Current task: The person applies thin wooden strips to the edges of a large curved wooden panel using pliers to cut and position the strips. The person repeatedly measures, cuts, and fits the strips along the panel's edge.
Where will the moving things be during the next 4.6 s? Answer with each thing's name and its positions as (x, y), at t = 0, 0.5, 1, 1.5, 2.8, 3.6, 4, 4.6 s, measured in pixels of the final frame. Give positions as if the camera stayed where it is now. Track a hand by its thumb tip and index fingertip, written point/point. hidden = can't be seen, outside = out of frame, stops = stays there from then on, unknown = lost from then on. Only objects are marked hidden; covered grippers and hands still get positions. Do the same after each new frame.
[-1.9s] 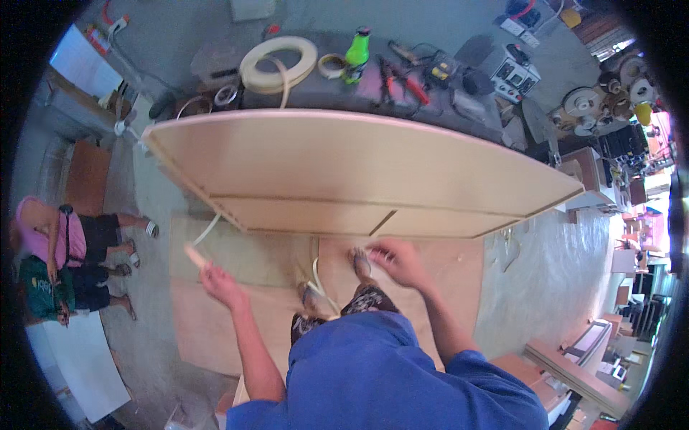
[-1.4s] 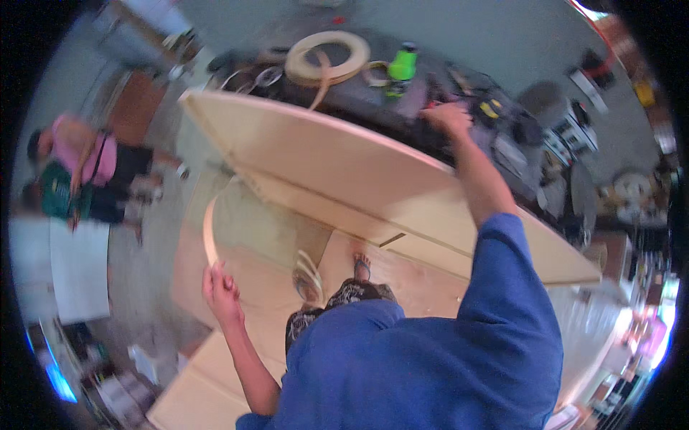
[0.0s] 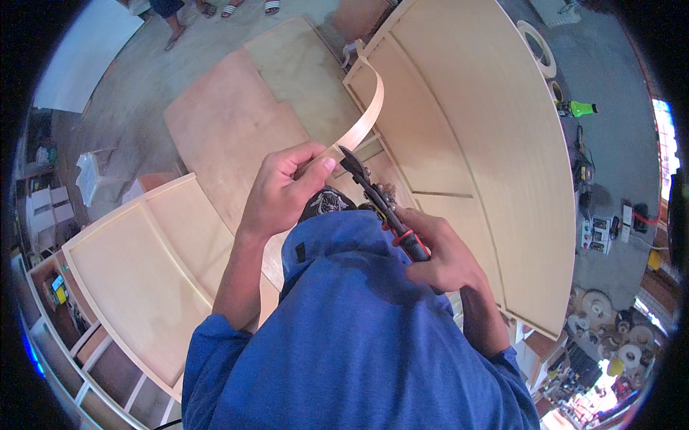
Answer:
red and black tin snips: (385, 210) (389, 208) (408, 199) (435, 194) (455, 225) (485, 243) (563, 292) (519, 385)
thin wooden edge strip, long cut length: (319, 161) (338, 159) (375, 147) (394, 122) (406, 99) (553, 225) (591, 251) (555, 291)
thin wooden edge strip, curled: (376, 102) (391, 107) (407, 102) (341, 75) stops
left hand: (332, 159)/(336, 170) (347, 160)/(347, 173) (373, 151)/(371, 166) (377, 132)/(379, 144) (384, 119)/(385, 122) (597, 121)/(585, 122) unknown
right hand: (414, 269)/(392, 225) (414, 269)/(394, 224) (430, 259)/(420, 202) (434, 244)/(442, 200) (457, 230)/(448, 232) (477, 266)/(471, 229) (536, 323)/(556, 286) (502, 397)/(519, 369)

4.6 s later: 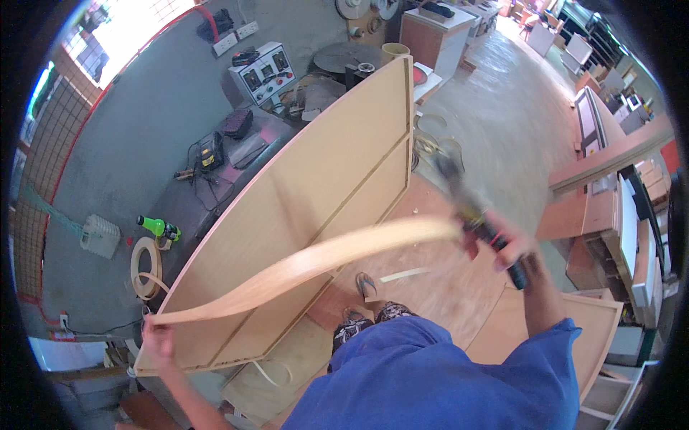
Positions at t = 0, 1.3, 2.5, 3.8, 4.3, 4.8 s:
red and black tin snips: (477, 220) (423, 63) (247, 149) hidden (195, 211) (195, 211)
thin wooden edge strip, long cut length: (312, 261) (381, 78) (370, 96) stops
thin wooden edge strip, curled: (265, 374) (265, 374) (265, 374) (271, 379) outside (311, 362)
left hand: (146, 319)/(149, 318) (287, 117)/(281, 121) (331, 325)/(326, 328) (295, 364)/(290, 363) outside (311, 412)/(300, 398)
right hand: (493, 267)/(453, 217) (434, 75)/(415, 68) (254, 161)/(241, 149) (329, 293)/(332, 286) (326, 348)/(319, 341) (313, 392)/(303, 386)

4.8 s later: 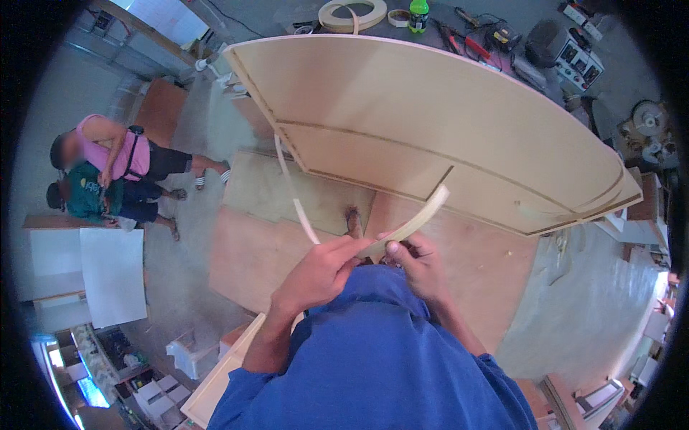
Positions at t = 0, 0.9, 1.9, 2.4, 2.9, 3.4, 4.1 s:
thin wooden edge strip, curled: (409, 228) (249, 196) (262, 166) (210, 112) (206, 85) (221, 83) (235, 74)
left hand: (358, 262)/(374, 240) (177, 165)/(173, 157) (214, 197)/(225, 195) (207, 121)/(213, 123) (200, 95)/(207, 95) (223, 56)/(225, 64) (240, 40)/(242, 51)
right hand: (388, 251)/(382, 233) (343, 215)/(345, 210) (243, 163)/(244, 159) (234, 164)/(260, 146) (213, 151)/(240, 140) (229, 157)/(256, 149) (241, 164)/(276, 160)

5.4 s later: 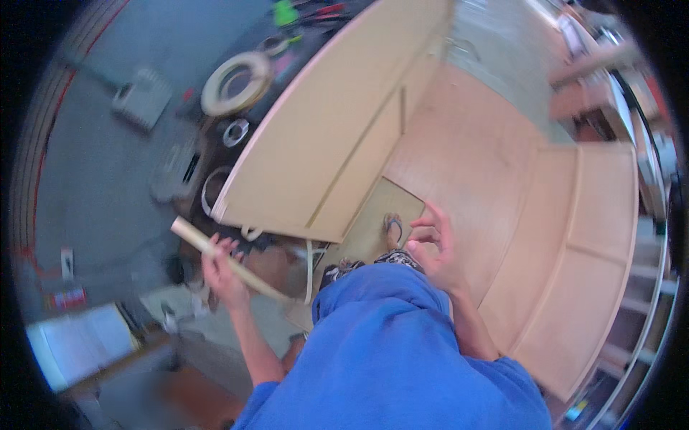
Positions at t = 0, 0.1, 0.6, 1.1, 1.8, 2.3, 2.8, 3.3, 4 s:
thin wooden edge strip, curled: (231, 264) (235, 258) (307, 265) (288, 254) (284, 223) (270, 221) (263, 220) (265, 217) (268, 224)
left hand: (217, 251)/(216, 238) (238, 259)/(236, 244) (303, 297)/(309, 293) (279, 256)/(276, 247) (236, 221)/(226, 216) (230, 213)/(223, 202) (230, 214)/(229, 203) (230, 210)/(234, 195) (292, 224)/(285, 213)
right hand: (404, 248)/(425, 204) (385, 253)/(387, 218) (311, 236)/(303, 232) (296, 264)/(294, 271) (321, 228)/(319, 224) (302, 231)/(303, 228) (292, 235)/(295, 236) (289, 232)/(289, 227) (295, 271)/(294, 268)

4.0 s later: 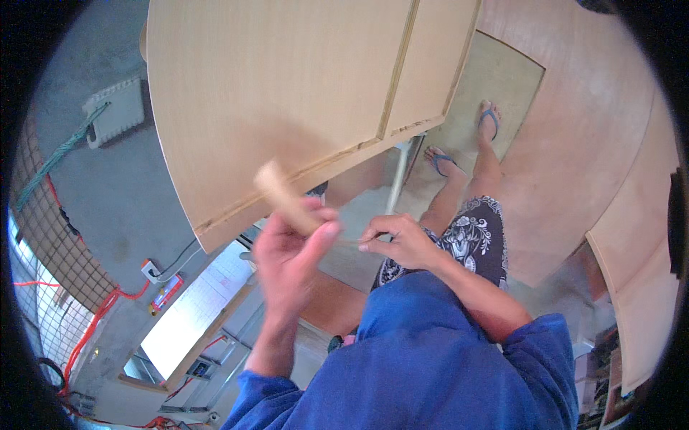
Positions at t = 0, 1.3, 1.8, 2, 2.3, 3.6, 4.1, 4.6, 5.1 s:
thin wooden edge strip, curled: (296, 210) (293, 202) (286, 202) (283, 207) (281, 216) (306, 222) (307, 332) (350, 302) (369, 273)
left hand: (322, 228)/(306, 202) (196, 288)/(184, 263) (189, 273)/(182, 250) (189, 272)/(183, 253) (189, 274)/(187, 262) (199, 283)/(206, 299) (275, 365)/(286, 363) (333, 334)/(346, 330) (359, 390)/(386, 390)
right hand: (365, 250)/(364, 242) (382, 144)/(388, 143) (372, 154)/(382, 155) (370, 155)/(377, 157) (375, 153)/(379, 158) (396, 163)/(399, 161) (518, 97)/(527, 109) unknown

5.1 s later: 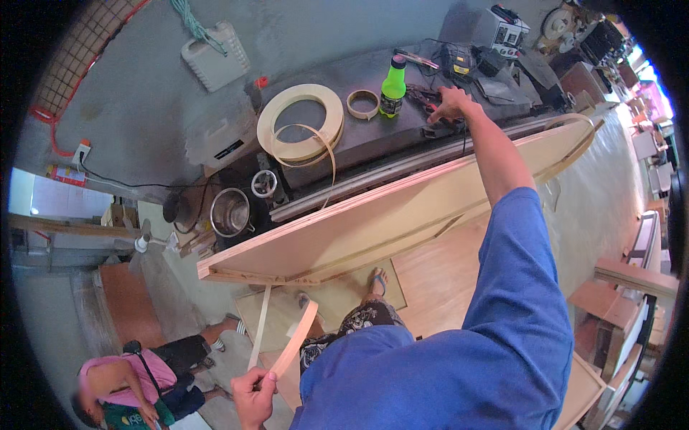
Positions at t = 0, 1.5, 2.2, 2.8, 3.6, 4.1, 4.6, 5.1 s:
red and black tin snips: (428, 101) outside outside outside outside (426, 408) (472, 232) (455, 144)
thin wooden edge strip, curled: (295, 340) (329, 392) (364, 391) (373, 396) (361, 368) (347, 335) (326, 355) (324, 343)
left hand: (271, 372)/(273, 379) (294, 399)/(292, 399) (330, 405)/(324, 404) (331, 416)/(357, 411) (333, 392)/(353, 382) (341, 376)/(350, 361) (337, 390)/(332, 374) (335, 385)/(331, 369)
right hand: (433, 122)/(442, 90) outside/(327, 423) outside/(357, 428) outside outside/(403, 412) (424, 411)/(428, 366) (453, 248)/(476, 212) (451, 163)/(459, 163)

